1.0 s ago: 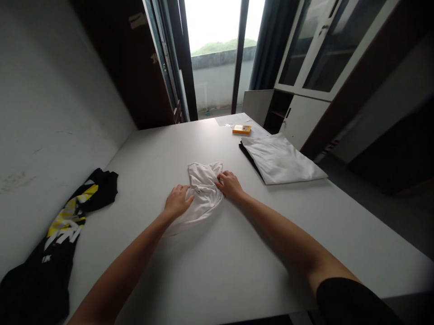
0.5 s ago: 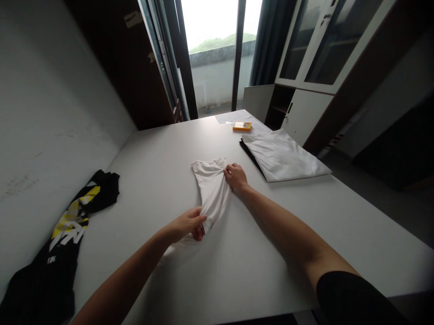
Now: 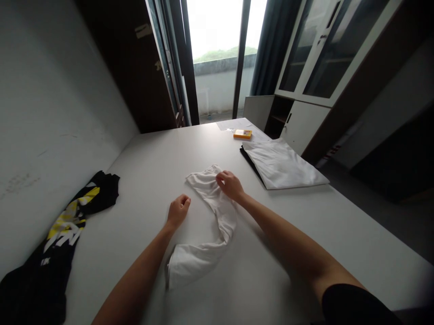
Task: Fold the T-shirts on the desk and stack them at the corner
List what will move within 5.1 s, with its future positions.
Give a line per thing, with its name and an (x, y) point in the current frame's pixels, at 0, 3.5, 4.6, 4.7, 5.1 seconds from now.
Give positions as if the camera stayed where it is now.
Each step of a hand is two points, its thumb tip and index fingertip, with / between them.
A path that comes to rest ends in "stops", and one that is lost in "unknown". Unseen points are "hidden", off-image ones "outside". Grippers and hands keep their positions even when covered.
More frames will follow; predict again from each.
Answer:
white T-shirt: (220, 217) (201, 215) (174, 162) (189, 198) (203, 221)
left hand: (190, 200)/(189, 205) (162, 192)/(165, 185) (45, 111)/(42, 121) (98, 135)/(94, 144) (172, 188)/(170, 182)
right hand: (217, 180)/(216, 181) (218, 166)/(221, 169) (285, 85)/(273, 95) (266, 104)/(260, 111) (242, 162)/(244, 161)

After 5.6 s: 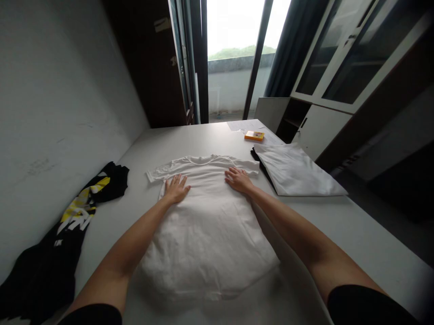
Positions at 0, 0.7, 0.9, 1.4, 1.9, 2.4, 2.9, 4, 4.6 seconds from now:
white T-shirt: (207, 212) (198, 201) (198, 200) (198, 199) (198, 199) (205, 203) (206, 206) stops
left hand: (189, 187)/(187, 178) (258, 281)/(261, 251) (240, 250)/(242, 249) (236, 231)/(236, 219) (221, 223)/(225, 226) (258, 270)/(280, 270) (153, 250)/(149, 234) (146, 266)/(148, 253) (178, 195)/(180, 192)
right hand: (226, 180)/(225, 174) (224, 173)/(222, 169) (234, 176)/(230, 172) (238, 178)/(235, 173) (239, 178)/(235, 173) (239, 178)/(235, 173) (235, 178)/(234, 173) (237, 180)/(235, 174) (228, 170)/(227, 166)

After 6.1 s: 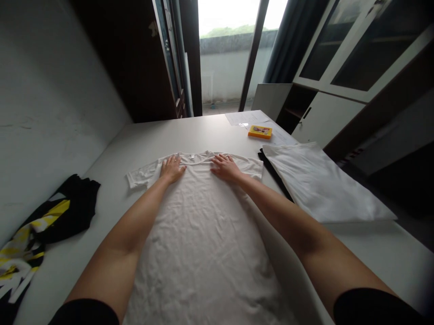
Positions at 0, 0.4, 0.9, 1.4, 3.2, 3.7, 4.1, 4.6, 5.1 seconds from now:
left hand: (185, 167)/(180, 158) (193, 177)/(192, 168) outside/(288, 312) outside outside outside outside outside (188, 207)/(192, 203)
right hand: (211, 169)/(211, 160) (207, 167)/(206, 157) (210, 167)/(209, 157) (249, 173)/(251, 165) (245, 161)/(246, 150) (253, 160)/(249, 156) (247, 163)/(253, 155) (257, 157)/(258, 158) (258, 155)/(259, 156)

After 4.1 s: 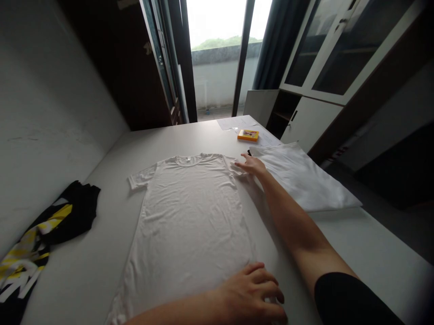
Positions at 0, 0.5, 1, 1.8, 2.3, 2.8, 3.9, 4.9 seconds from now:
left hand: (278, 324)/(279, 316) outside/(280, 320) (182, 204)/(186, 201) (155, 192)/(152, 183) (230, 262)/(236, 239) outside outside/(273, 320) (146, 283)/(151, 255)
right hand: (236, 164)/(241, 156) (245, 158)/(245, 159) (245, 156)/(246, 157) (243, 162)/(241, 158) (240, 165)/(235, 160) (238, 162)/(239, 157) (243, 160)/(241, 154) (244, 163)/(242, 156)

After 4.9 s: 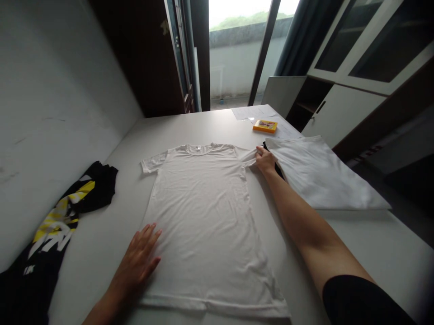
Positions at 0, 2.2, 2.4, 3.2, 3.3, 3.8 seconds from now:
white T-shirt: (205, 208) (179, 211) (179, 212) (180, 211) (181, 210) (185, 208)
left hand: (158, 254)/(162, 231) (199, 280)/(207, 283) (200, 296)/(200, 297) (207, 286)/(205, 283) (213, 291)/(216, 275) (218, 295)/(227, 291)
right hand: (258, 154)/(256, 147) (199, 147)/(196, 146) (194, 147)/(191, 146) (207, 144)/(204, 142) (211, 146)/(209, 143) (212, 148)/(213, 146)

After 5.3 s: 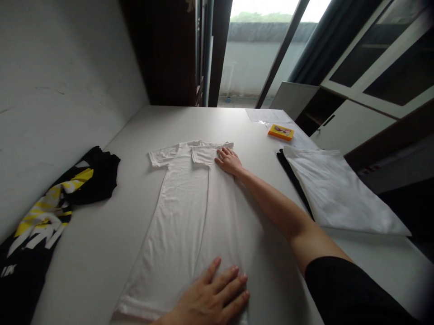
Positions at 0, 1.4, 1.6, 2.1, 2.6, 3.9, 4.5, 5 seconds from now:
white T-shirt: (199, 211) (221, 212) (222, 210) (222, 213) (222, 212) (217, 215) (215, 216) (211, 220)
left hand: (234, 309)/(247, 293) (283, 320)/(283, 277) outside/(301, 301) (244, 275)/(255, 245) (238, 287)/(250, 254) (158, 227)/(162, 210) (157, 221)/(159, 207) (173, 243)/(173, 233)
right hand: (216, 158)/(218, 150) (226, 159)/(230, 148) (224, 165)/(227, 155) (234, 168)/(236, 158) (240, 170)/(239, 161) (190, 172)/(187, 165) (162, 160)/(164, 153) (179, 143)/(180, 145)

